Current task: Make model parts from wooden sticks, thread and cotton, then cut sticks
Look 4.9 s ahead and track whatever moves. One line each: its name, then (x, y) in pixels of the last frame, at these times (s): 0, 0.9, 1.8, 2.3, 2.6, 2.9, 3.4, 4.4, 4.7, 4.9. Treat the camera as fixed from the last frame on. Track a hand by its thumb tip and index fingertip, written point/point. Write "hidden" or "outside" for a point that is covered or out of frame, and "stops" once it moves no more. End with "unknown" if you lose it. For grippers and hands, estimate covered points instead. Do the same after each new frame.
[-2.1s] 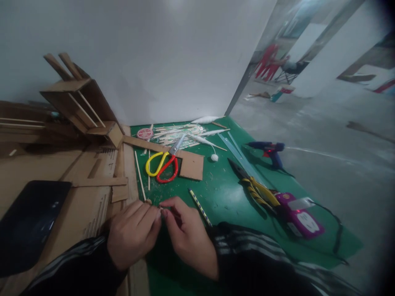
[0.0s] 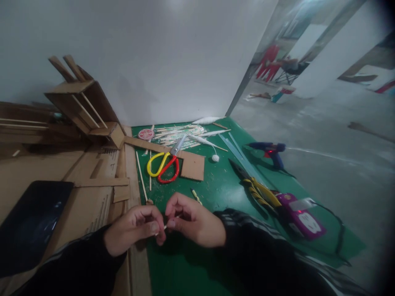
short wooden stick with small cardboard disc: (164, 228) (163, 205) (163, 206) (165, 211) (166, 212) (165, 208) (165, 211) (164, 210) (165, 215) (165, 217)
left hand: (161, 223)/(162, 230) (153, 204)/(154, 203) (158, 205)/(157, 205) (161, 210)/(161, 212) (160, 214)/(162, 218) (159, 211)/(158, 210) (160, 216)/(164, 215) (158, 209)/(159, 210) (159, 216)/(159, 220) (160, 217)/(162, 221)
right hand: (167, 223)/(170, 216) (170, 206)/(166, 207) (170, 207)/(167, 209) (172, 214)/(164, 213) (171, 217)/(163, 215) (173, 215)/(163, 210) (172, 220)/(162, 213) (170, 213)/(167, 213) (170, 218)/(167, 221) (169, 220)/(166, 222)

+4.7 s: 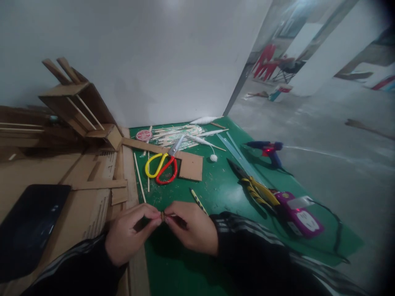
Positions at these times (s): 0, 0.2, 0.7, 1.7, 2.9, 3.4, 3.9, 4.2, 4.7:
short wooden stick with small cardboard disc: (162, 216) (163, 218) (162, 221) (164, 223) (164, 225) (164, 229) (162, 215) (162, 216) (162, 210)
left hand: (157, 217)/(157, 221) (158, 218)/(160, 222) (157, 221)/(159, 224) (160, 222)/(156, 235) (159, 225)/(158, 240) (164, 228)/(153, 244) (156, 212)/(152, 228) (156, 216)/(154, 230) (154, 214)/(154, 224)
right hand: (168, 219)/(164, 222) (167, 221)/(164, 223) (167, 221)/(170, 231) (168, 228)/(170, 233) (170, 231)/(177, 239) (170, 236)/(181, 244) (173, 219)/(166, 219) (175, 215)/(164, 218) (174, 210)/(167, 210)

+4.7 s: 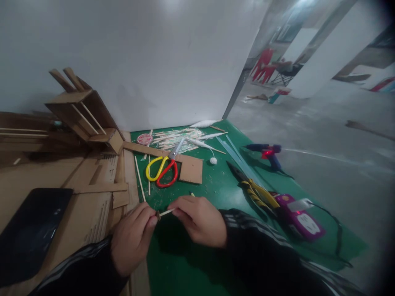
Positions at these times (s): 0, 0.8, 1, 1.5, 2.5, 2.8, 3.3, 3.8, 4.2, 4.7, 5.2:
short wooden stick with small cardboard disc: (163, 214) (164, 208) (166, 204) (166, 206) (164, 203) (165, 205) (166, 209) (162, 219) (164, 218) (164, 225) (165, 225)
left hand: (155, 217)/(155, 227) (154, 214)/(160, 210) (152, 211)/(158, 208) (153, 211)/(158, 211) (151, 208)/(156, 212) (152, 209)/(156, 215) (156, 212)/(161, 219) (158, 220)/(163, 211) (156, 222)/(159, 223) (158, 224)/(161, 226) (159, 225)/(163, 223)
right hand: (174, 213)/(168, 213) (177, 210)/(176, 215) (177, 208)/(173, 206) (176, 207)/(171, 208) (174, 205)/(169, 200) (175, 207)/(168, 204) (175, 211)/(172, 212) (169, 221)/(167, 221) (167, 221)/(164, 217) (165, 227)/(163, 220) (164, 227)/(165, 219)

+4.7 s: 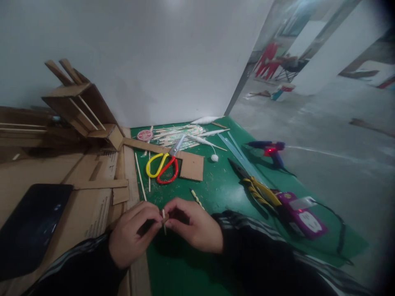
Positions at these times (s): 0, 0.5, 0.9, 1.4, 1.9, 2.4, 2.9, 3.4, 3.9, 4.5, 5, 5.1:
short wooden stick with small cardboard disc: (164, 221) (165, 221) (162, 218) (159, 212) (160, 215) (161, 216) (161, 214) (157, 206) (158, 202) (164, 201) (161, 208) (161, 208)
left hand: (158, 220)/(161, 222) (160, 221)/(163, 220) (155, 213)/(154, 214) (151, 210)/(159, 202) (152, 215)/(161, 210) (155, 222)/(164, 216) (156, 222)/(166, 217) (153, 210)/(158, 204) (151, 209)/(148, 191) (154, 206)/(156, 199) (155, 210)/(156, 208) (156, 210)/(157, 208)
right hand: (165, 223)/(163, 217) (164, 224)/(165, 215) (162, 228)/(159, 206) (160, 228)/(162, 227) (155, 230)/(166, 234) (160, 227)/(164, 236) (160, 225)/(163, 236) (162, 219)/(159, 218) (168, 208)/(171, 212) (177, 201)/(177, 204) (169, 208)/(173, 207) (169, 208)/(174, 207)

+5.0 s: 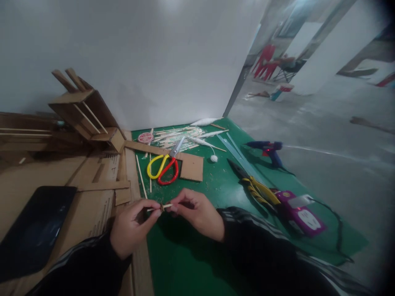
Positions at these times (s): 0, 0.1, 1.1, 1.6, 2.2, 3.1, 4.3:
left hand: (156, 210)/(157, 208) (157, 210)/(158, 208) (158, 214)/(159, 217) (159, 212)/(158, 203) (161, 213)/(161, 206) (160, 212)/(161, 201) (160, 211)/(162, 212)
right hand: (170, 207)/(174, 206) (170, 207)/(175, 207) (172, 206)/(171, 213) (171, 205)/(171, 208) (171, 208)/(170, 209) (172, 208)/(170, 209) (170, 217)/(167, 213)

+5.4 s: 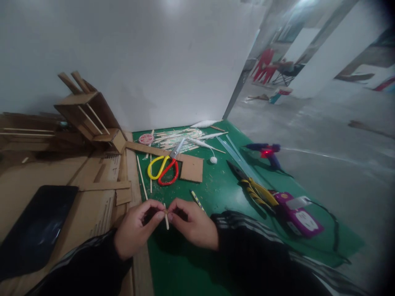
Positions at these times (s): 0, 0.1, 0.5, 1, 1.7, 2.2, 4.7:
short wooden stick with small cardboard disc: (166, 216) (168, 218) (169, 216) (165, 215) (159, 213) (159, 211) (165, 224)
scissors with red and yellow handles: (169, 164) (169, 164) (169, 164) (169, 164) (168, 163) (168, 164) (178, 261)
left hand: (162, 211)/(164, 210) (163, 213)/(165, 211) (165, 212)/(166, 210) (162, 211)/(165, 209) (159, 208)/(159, 208) (157, 212)/(159, 202) (157, 228)/(151, 214)
right hand: (167, 215)/(169, 220) (167, 215)/(170, 220) (166, 212)/(168, 219) (169, 210)/(167, 218) (160, 170)/(165, 166) (159, 172)/(163, 167) outside/(165, 237)

